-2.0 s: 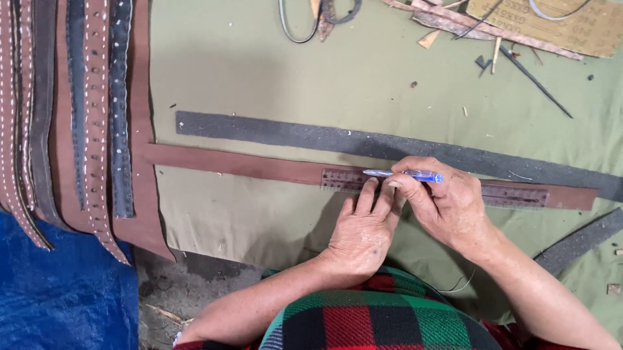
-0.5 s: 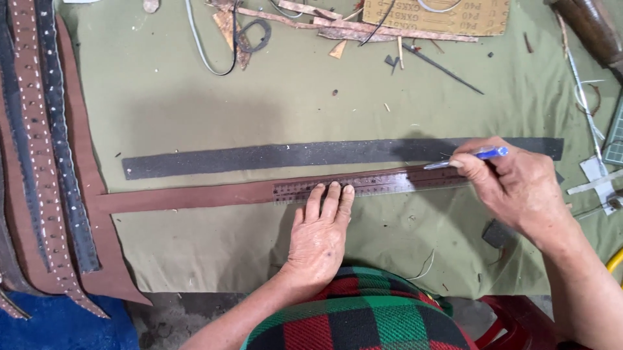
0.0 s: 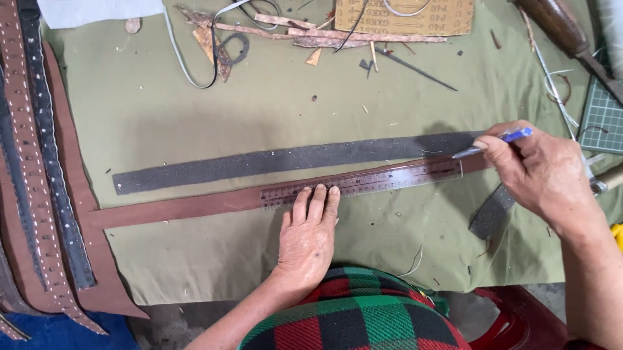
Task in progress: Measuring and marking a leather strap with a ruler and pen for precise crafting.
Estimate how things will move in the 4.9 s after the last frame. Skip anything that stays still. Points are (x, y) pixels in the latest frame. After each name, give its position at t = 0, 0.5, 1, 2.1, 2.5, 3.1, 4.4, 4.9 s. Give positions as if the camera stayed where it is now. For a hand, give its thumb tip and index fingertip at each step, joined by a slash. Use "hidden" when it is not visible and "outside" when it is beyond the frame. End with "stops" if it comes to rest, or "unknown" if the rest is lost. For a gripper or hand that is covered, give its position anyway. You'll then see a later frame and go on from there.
blue pen: (494, 143) (463, 173) (465, 170) (574, 166) (573, 158) (568, 146) (561, 148) (559, 148)
clear plastic ruler: (362, 184) (365, 183) (373, 185) (432, 188) (449, 177) (454, 166) stops
left hand: (333, 218)/(333, 189) (330, 220)/(331, 194) (310, 212)/(305, 184) (280, 197)/(279, 175) (377, 211)/(376, 189) (379, 195)/(384, 177) (382, 186)/(394, 174) (358, 195)/(403, 171)
right hand: (483, 142)/(487, 142) (451, 190)/(459, 157) (455, 191)/(460, 161) (542, 173)/(541, 170) (542, 163)/(542, 162) (539, 146)/(540, 145) (538, 145)/(539, 139) (537, 146)/(539, 139)

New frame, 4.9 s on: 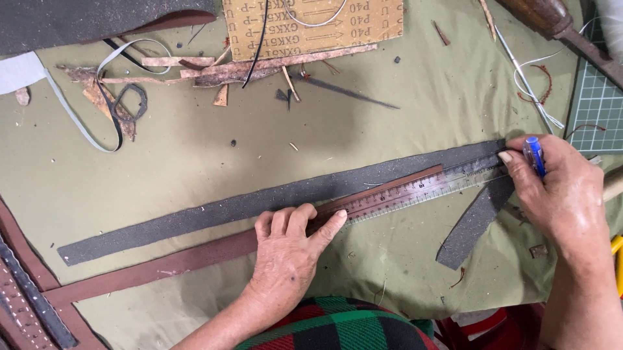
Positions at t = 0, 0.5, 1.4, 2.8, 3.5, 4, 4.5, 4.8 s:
blue pen: (535, 157) (534, 156) (530, 157) (526, 163) (488, 190) (435, 181) (433, 178) (426, 179)
left hand: (301, 239)/(341, 213) (307, 240)/(350, 211) (307, 237)/(356, 207) (306, 234)/(358, 204) (300, 246)/(358, 203) (303, 252)/(357, 203) (308, 244)/(357, 204) (310, 241)/(357, 205)
right hand: (509, 156)/(513, 145) (507, 155)/(512, 143) (493, 167)/(514, 142) (488, 180)/(510, 142) (450, 187)/(453, 190) (397, 183)/(408, 187) (394, 179)/(405, 185) (386, 183)/(399, 187)

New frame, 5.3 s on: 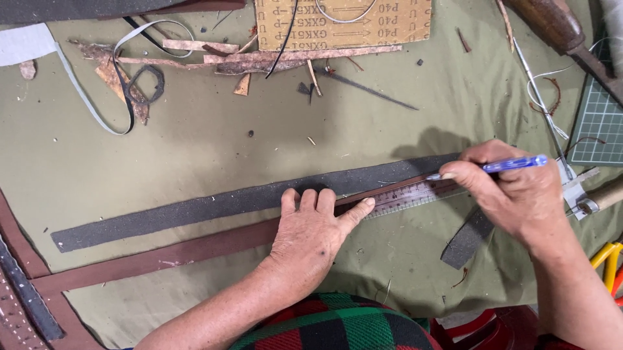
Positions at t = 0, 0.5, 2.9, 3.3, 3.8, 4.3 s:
blue pen: (489, 168) (542, 153) hidden (589, 170) (548, 168) (445, 174)
clear plastic ruler: (417, 194) (414, 194) (373, 243) stops
brown leather strap: (253, 235) (253, 235) (320, 249) (317, 209) (326, 181) (302, 205)
left hand: (309, 239)/(371, 199) (316, 228)/(369, 201) (130, 309)/(160, 290) (90, 295)/(78, 277) (98, 261)/(80, 248) (78, 265)/(99, 222)
right hand: (446, 174)/(454, 174) (499, 147)/(511, 160) unknown

